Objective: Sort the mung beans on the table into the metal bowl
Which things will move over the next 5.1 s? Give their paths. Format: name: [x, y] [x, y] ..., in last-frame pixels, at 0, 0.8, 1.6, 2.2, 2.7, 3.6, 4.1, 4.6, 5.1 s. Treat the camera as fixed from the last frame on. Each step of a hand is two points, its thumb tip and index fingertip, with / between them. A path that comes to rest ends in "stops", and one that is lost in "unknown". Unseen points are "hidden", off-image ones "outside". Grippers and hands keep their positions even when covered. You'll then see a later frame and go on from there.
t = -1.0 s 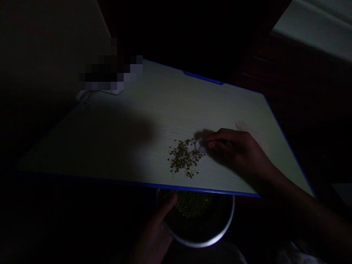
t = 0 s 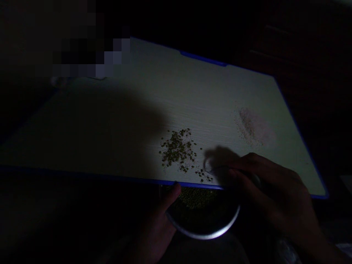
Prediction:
small flat scraper: [212, 166] [211, 175] [211, 176] [212, 180] [208, 166] [211, 181] [209, 175] [208, 180] [217, 170]
left hand: [180, 186]/[181, 168] [179, 185]/[179, 164] [180, 188]/[181, 179] [181, 184]/[180, 162] [180, 187]/[181, 167] [180, 184]/[183, 162] [181, 184]/[179, 161] [182, 184]/[186, 168] [180, 183]/[180, 162]
right hand: [234, 176]/[226, 172] [237, 186]/[226, 183] [238, 188]/[224, 185] [241, 192]/[227, 189] [234, 184]/[224, 181] [238, 195]/[224, 190] [235, 191]/[222, 185] [231, 198]/[221, 191] [239, 185]/[231, 179]

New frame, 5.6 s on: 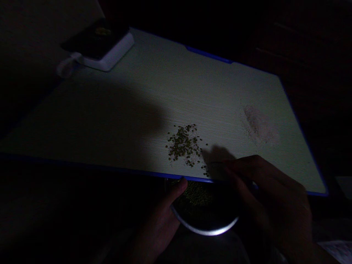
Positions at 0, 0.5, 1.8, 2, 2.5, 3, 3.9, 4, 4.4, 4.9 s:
metal bowl: [203, 204] [204, 203] [203, 203] [203, 204] [203, 204] [198, 205] [188, 203] [188, 204] [187, 203] [188, 200]
small flat scraper: [215, 162] [211, 161] [210, 173] [210, 173] [214, 161] [206, 164] [208, 168] [208, 163] [210, 149] [248, 130]
left hand: [186, 178]/[186, 161] [187, 178]/[186, 158] [185, 180]/[187, 165] [186, 179]/[187, 173] [185, 180]/[187, 164] [179, 177]/[183, 168] [169, 178]/[170, 177] [170, 177]/[171, 177] [165, 184]/[171, 167] [166, 177]/[174, 160]
right hand: [234, 177]/[224, 172] [229, 177]/[219, 173] [232, 183]/[220, 179] [232, 183]/[220, 179] [232, 175]/[223, 173] [223, 173]/[215, 170] [225, 181]/[218, 179] [221, 175]/[216, 176] [227, 161]/[217, 160] [254, 141]/[250, 137]

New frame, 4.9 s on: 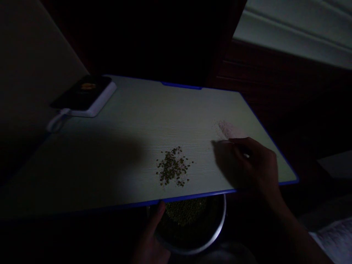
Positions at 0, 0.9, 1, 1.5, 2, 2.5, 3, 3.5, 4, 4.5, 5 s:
metal bowl: [188, 221] [188, 221] [191, 222] [199, 217] [204, 220] [205, 221] stops
small flat scraper: [224, 142] [193, 141] [188, 143] [189, 162] [209, 164] [208, 173] [207, 169] [206, 169] [204, 173] [203, 183] [199, 186]
left hand: [163, 203]/[168, 184] [163, 201]/[170, 190] [166, 200]/[176, 189] [175, 195]/[180, 182] [171, 200]/[182, 184] [173, 205]/[180, 191] [173, 207]/[181, 189] [173, 204]/[181, 189] [173, 203]/[178, 187] [176, 202]/[183, 187] [176, 205]/[179, 186]
right hand: [231, 150]/[227, 147] [204, 137]/[195, 137] [195, 136]/[186, 136] [194, 155]/[186, 160] [228, 163]/[222, 165] [224, 171]/[217, 172] [223, 169]/[216, 170] [222, 170]/[216, 170] [222, 170]/[212, 173] [222, 179]/[211, 183] [220, 187]/[207, 186]

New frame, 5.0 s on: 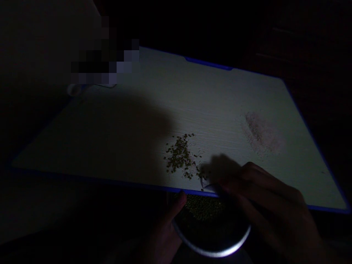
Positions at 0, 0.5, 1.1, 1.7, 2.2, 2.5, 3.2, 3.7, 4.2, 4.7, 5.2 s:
metal bowl: [210, 221] [202, 222] [202, 222] [204, 221] [202, 221] [202, 222] [199, 221] [196, 223] [194, 221] stops
small flat scraper: [210, 185] [214, 180] [208, 171] [216, 181] [211, 183] [218, 167] [206, 184] [199, 186] [231, 156] [204, 169] [214, 171]
left hand: [180, 193]/[186, 175] [174, 194]/[181, 182] [175, 196]/[178, 189] [179, 193]/[181, 190] [178, 194]/[181, 188] [178, 194]/[177, 190] [175, 196]/[177, 190] [172, 197]/[174, 194] [171, 197]/[173, 191] [170, 194]/[172, 191] [170, 192]/[172, 185]
right hand: [236, 193]/[220, 188] [236, 191]/[225, 186] [235, 175]/[219, 175] [244, 193]/[232, 189] [237, 194]/[225, 190] [243, 182]/[234, 177] [236, 197]/[222, 192] [230, 202]/[213, 195] [249, 170]/[242, 165] [230, 174]/[217, 173] [236, 181]/[227, 181]

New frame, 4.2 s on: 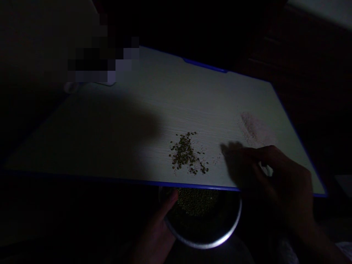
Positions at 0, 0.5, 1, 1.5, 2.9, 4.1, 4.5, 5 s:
small flat scraper: [232, 152] [209, 164] [217, 165] [211, 173] [207, 169] [219, 157] [208, 169] [208, 175]
left hand: [177, 192]/[178, 187] [174, 191]/[177, 188] [175, 189]/[176, 181] [173, 189]/[175, 174] [175, 190]/[177, 184] [176, 187]/[176, 188] [172, 191]/[175, 185] [174, 190]/[177, 185]
right hand: [248, 164]/[242, 159] [233, 167]/[221, 167] [238, 174]/[229, 174] [232, 179]/[221, 180] [232, 175]/[218, 173] [239, 168]/[230, 163] [230, 174]/[217, 174] [232, 177]/[218, 173]

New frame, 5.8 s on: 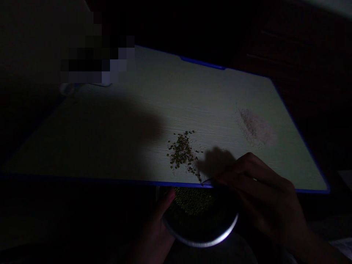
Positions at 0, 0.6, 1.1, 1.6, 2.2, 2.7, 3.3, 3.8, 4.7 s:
small flat scraper: [207, 177] [214, 161] [205, 177] [204, 165] [202, 179] [208, 164] [197, 174] [208, 170] [225, 142]
right hand: [233, 185]/[219, 181] [238, 171]/[226, 166] [230, 186]/[217, 185] [230, 175]/[219, 174] [229, 187]/[215, 184] [231, 171]/[221, 167] [220, 180]/[207, 178] [225, 177]/[216, 176] [238, 149]/[230, 145]

